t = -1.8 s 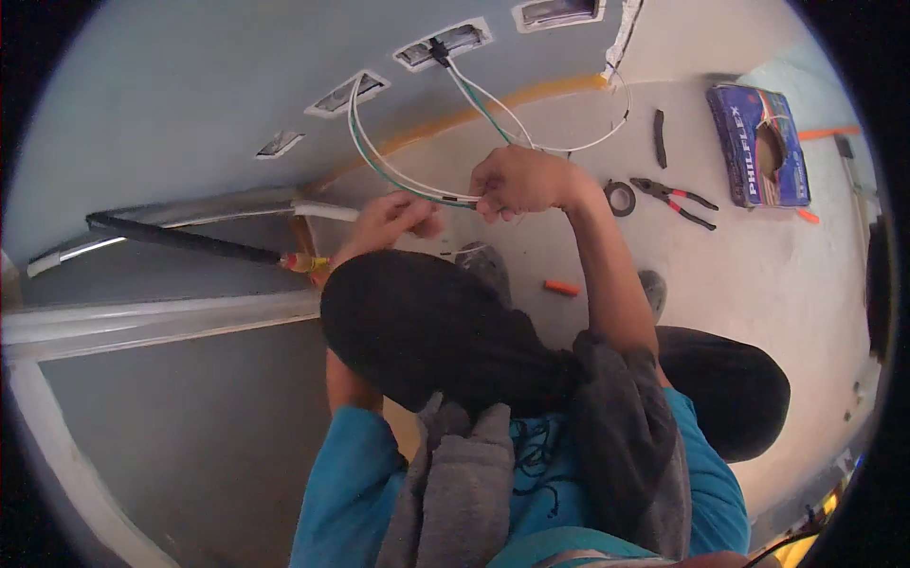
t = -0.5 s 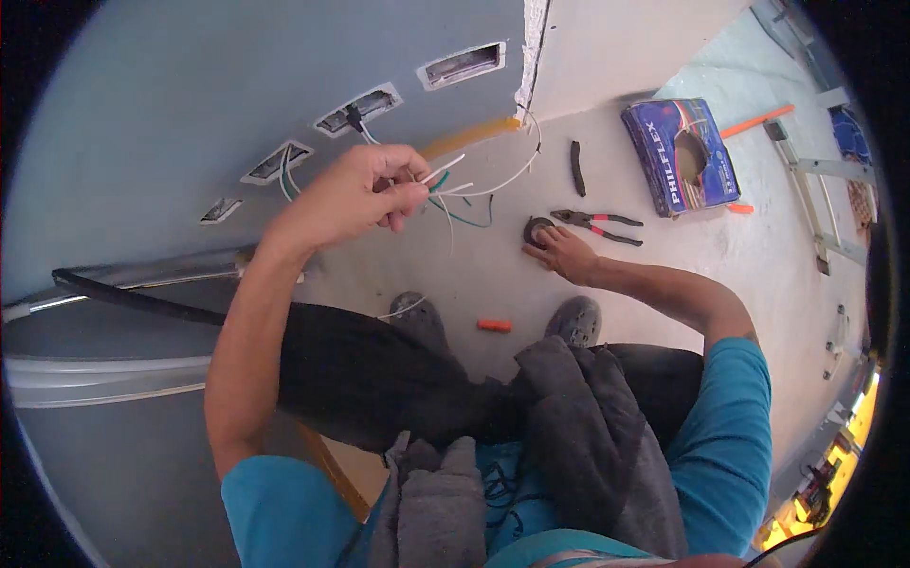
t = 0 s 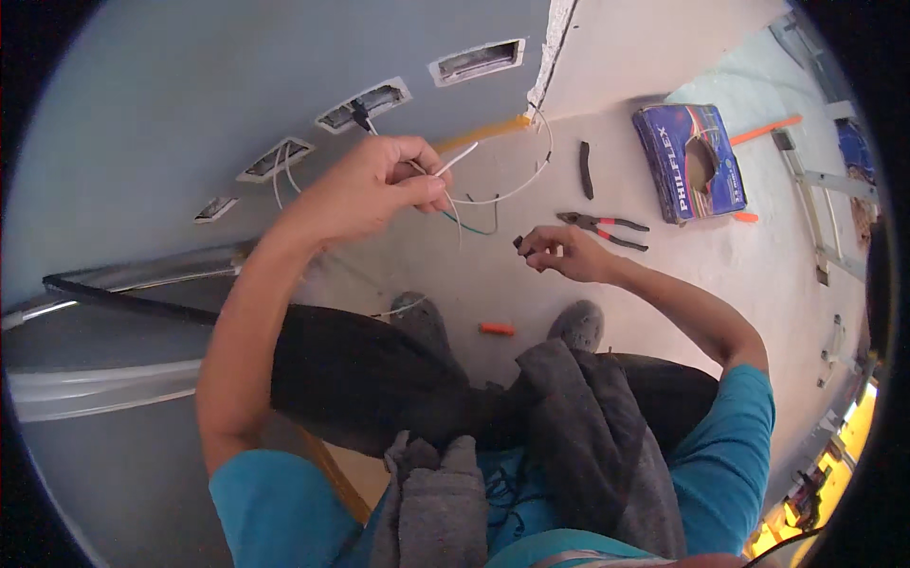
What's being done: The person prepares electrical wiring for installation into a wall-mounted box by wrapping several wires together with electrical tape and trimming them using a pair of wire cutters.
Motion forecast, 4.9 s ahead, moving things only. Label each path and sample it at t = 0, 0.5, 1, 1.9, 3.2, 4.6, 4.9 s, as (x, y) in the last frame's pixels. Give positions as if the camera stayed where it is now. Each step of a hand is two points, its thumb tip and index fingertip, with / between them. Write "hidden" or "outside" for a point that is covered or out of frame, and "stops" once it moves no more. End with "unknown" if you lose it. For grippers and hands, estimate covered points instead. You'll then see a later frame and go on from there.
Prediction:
black electrical tape roll: (528, 248) (508, 156) (491, 153) (486, 192) (468, 188) (462, 184) (477, 174)
white wire: (444, 166) (303, 192) (305, 187) (314, 208) (318, 214) (313, 215) (315, 208)
left hand: (444, 186)/(448, 185) (465, 156)/(465, 155) (467, 126)/(461, 130) (451, 164)/(447, 167) (430, 171)/(435, 151) (430, 161)/(433, 155) (448, 142)/(449, 146)
right hand: (537, 264)/(529, 254) (527, 203)/(533, 158) (520, 192)/(513, 151) (467, 177)/(464, 177) (448, 166)/(447, 164) (467, 161)/(454, 169) (460, 146)/(444, 149)

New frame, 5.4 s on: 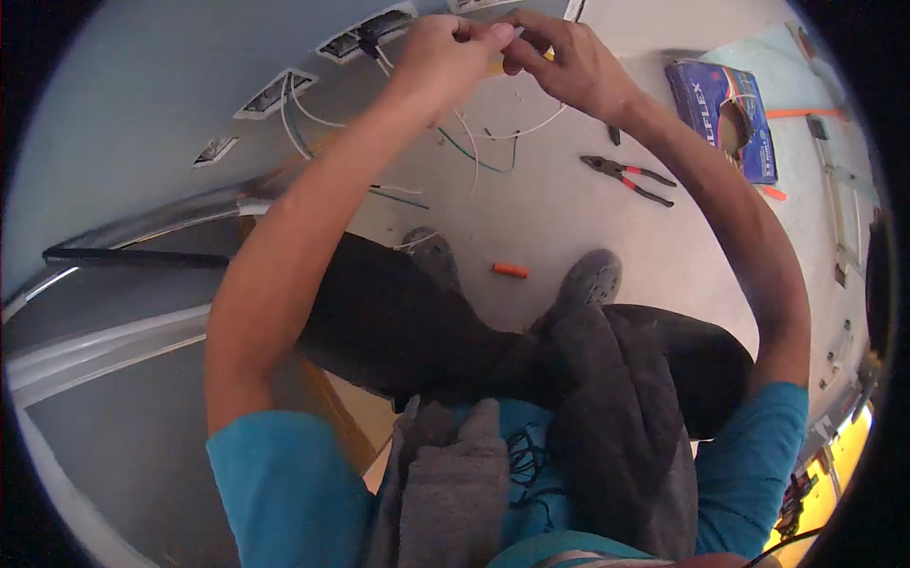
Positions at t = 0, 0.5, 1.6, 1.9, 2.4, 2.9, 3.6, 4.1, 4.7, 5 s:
black electrical tape roll: (526, 50) (498, 47) (576, 103) (527, 196) (424, 191) (431, 189) (476, 109) (506, 96) stops
white wire: (327, 122) (320, 128) (355, 138) (327, 166) (313, 172) (297, 178) stops
green wire: (384, 195) (384, 195) (384, 195) (384, 195) (384, 195) (393, 206) (253, 177) (302, 157) (337, 145) (348, 136)
left hand: (509, 29)/(493, 54) (469, 39)/(461, 49) (377, 68)/(388, 86) (350, 102)/(347, 117) (369, 177)/(344, 185) (394, 220)/(377, 204) (454, 140)/(441, 118) (462, 99)/(452, 85) (467, 97)/(462, 79) (471, 101)/(470, 76)
right hand: (502, 42)/(496, 29) (464, 51)/(472, 43) (565, 86)/(563, 98) (517, 213)/(519, 217) (414, 213)/(415, 178) (430, 209)/(423, 180) (465, 128)/(451, 90) (508, 105)/(492, 75) (517, 114)/(494, 47) (509, 112)/(501, 49)

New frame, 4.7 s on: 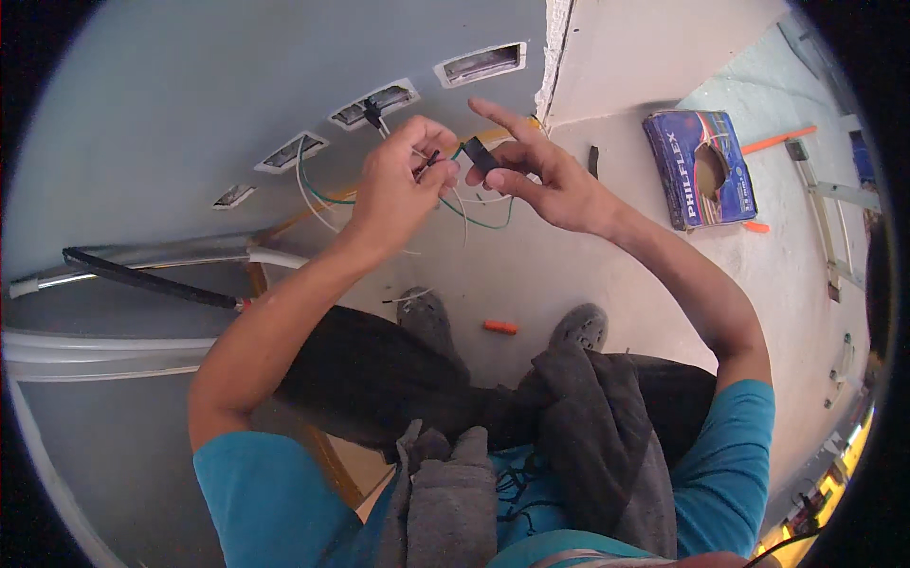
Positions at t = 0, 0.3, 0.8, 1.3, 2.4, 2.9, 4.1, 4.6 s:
black electrical tape roll: (482, 159) (479, 158) (478, 159) (476, 158) (500, 158) (469, 126) (517, 157) (538, 142)
green wire: (341, 202) (346, 198) (350, 195) (347, 194) (327, 212) (325, 217) (343, 192) (359, 183)
left hand: (452, 164)/(447, 149) (456, 168)/(454, 146) (454, 166)/(459, 140) (455, 169)/(458, 154) (491, 173)/(478, 170) (466, 168)/(447, 153) (495, 131)/(500, 137) (513, 130)/(506, 138)
right hand: (492, 178)/(473, 120) (486, 177)/(481, 120) (486, 177)/(478, 127) (482, 173)/(473, 142) (498, 171)/(479, 146) (502, 160)/(479, 110) (504, 143)/(499, 130) (514, 139)/(508, 129)

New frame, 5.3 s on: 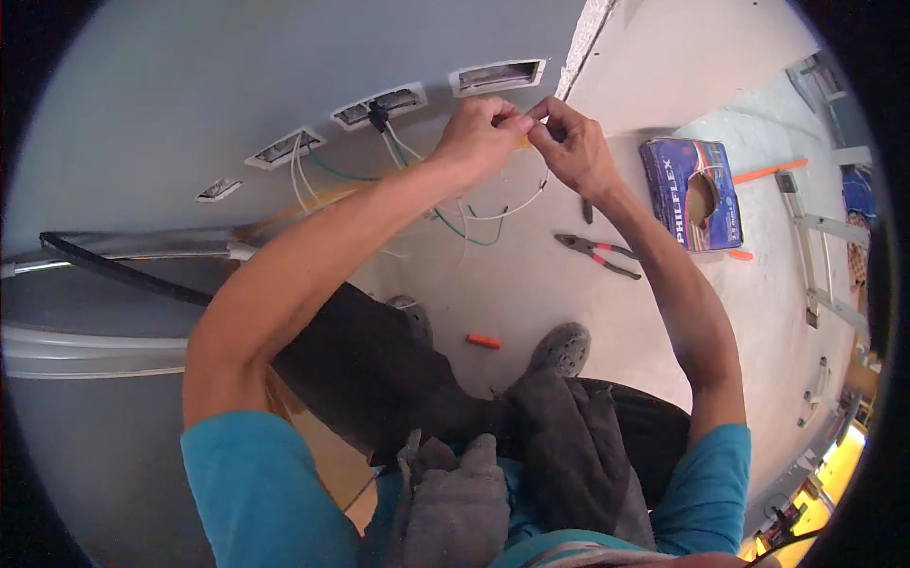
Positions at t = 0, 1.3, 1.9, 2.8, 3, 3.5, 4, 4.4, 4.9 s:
black electrical tape roll: (555, 131) (582, 204) hidden hidden hidden (524, 269) stops
red and black cutting pliers: (596, 251) (596, 251) (596, 251) (596, 251) (596, 251) (596, 251) (583, 247) (591, 254) (524, 226)
green wire: (360, 177) (341, 197) (350, 211) (339, 227) (339, 225) (337, 243) (335, 225) (327, 190) (343, 201)
left hand: (529, 123)/(520, 124) (504, 161)/(503, 148) (502, 207)/(496, 200) (465, 273)/(463, 264) (471, 282)/(468, 270) (443, 320)/(439, 303) (425, 299)/(435, 262) (426, 239)/(422, 199) (434, 258)/(422, 226)
right hand: (531, 126)/(538, 122) (574, 202)/(578, 201) (559, 253)/(558, 243) (542, 284)/(533, 274) (544, 283)/(535, 278) (587, 241)/(597, 221) (601, 271)/(602, 239) (614, 271)/(611, 257) (583, 249)/(581, 250)

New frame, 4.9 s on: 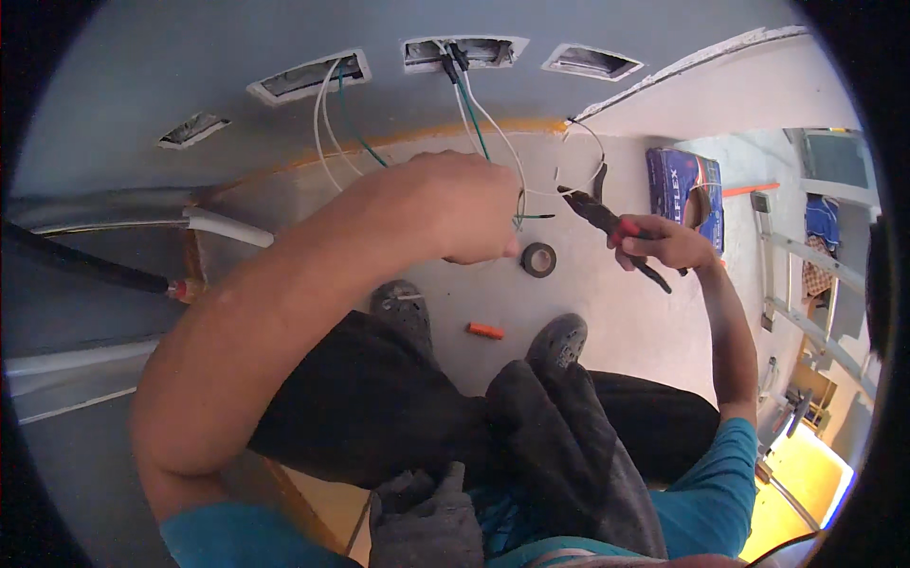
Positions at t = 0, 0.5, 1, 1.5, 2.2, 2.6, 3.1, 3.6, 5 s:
red and black cutting pliers: (611, 227) (665, 211) (475, 82) (461, 78) (465, 74) (454, 73) (494, 66) (494, 59) (454, 120)
green wire: (381, 160) (375, 152) (379, 157) (366, 146) (366, 143) (364, 143) (363, 140) (354, 130) (414, 183)
left hand: (504, 247)/(478, 206) (466, 249)/(443, 206) (493, 258)/(468, 216) (484, 224)/(460, 179) (483, 229)/(458, 178) (477, 227)/(455, 174) (482, 227)/(457, 171) (479, 221)/(458, 168) (464, 125)/(428, 133)
right hand: (624, 250)/(618, 250) (692, 233)/(690, 231) (556, 119)/(550, 89) (545, 108)/(547, 84) (546, 109)/(551, 84) (538, 102)/(544, 85) (537, 86)/(540, 64) (544, 89)/(545, 64) (437, 141)/(427, 172)

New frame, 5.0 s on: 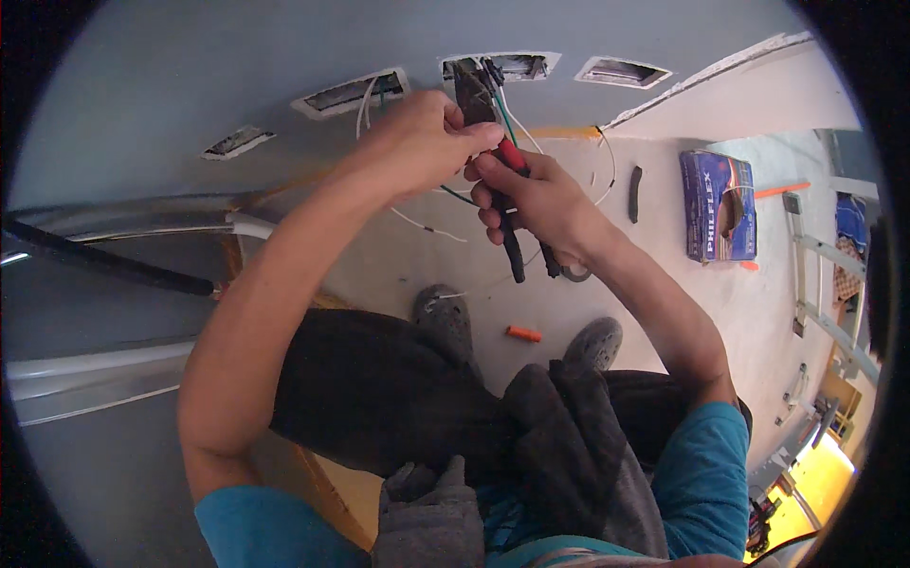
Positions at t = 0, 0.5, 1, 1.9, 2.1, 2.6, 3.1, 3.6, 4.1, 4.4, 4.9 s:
red and black cutting pliers: (500, 153) (499, 152) (496, 150) (502, 150) (504, 148) (492, 188) (444, 168) (431, 169) stops
left hand: (503, 137)/(468, 144) (512, 133)/(492, 150) (498, 129)/(486, 150) (499, 122)/(489, 140) (502, 119)/(496, 144) (508, 169)/(479, 190) (456, 138)/(435, 164) (447, 140)/(427, 158) (432, 140)/(412, 155) stops
right hand: (478, 154)/(469, 183) (479, 154)/(473, 190) (473, 150)/(465, 184) (479, 145)/(477, 181) (484, 145)/(475, 183) (472, 190)/(470, 223) (423, 168)/(423, 208) (409, 170)/(409, 206) (407, 175)/(401, 202) unknown

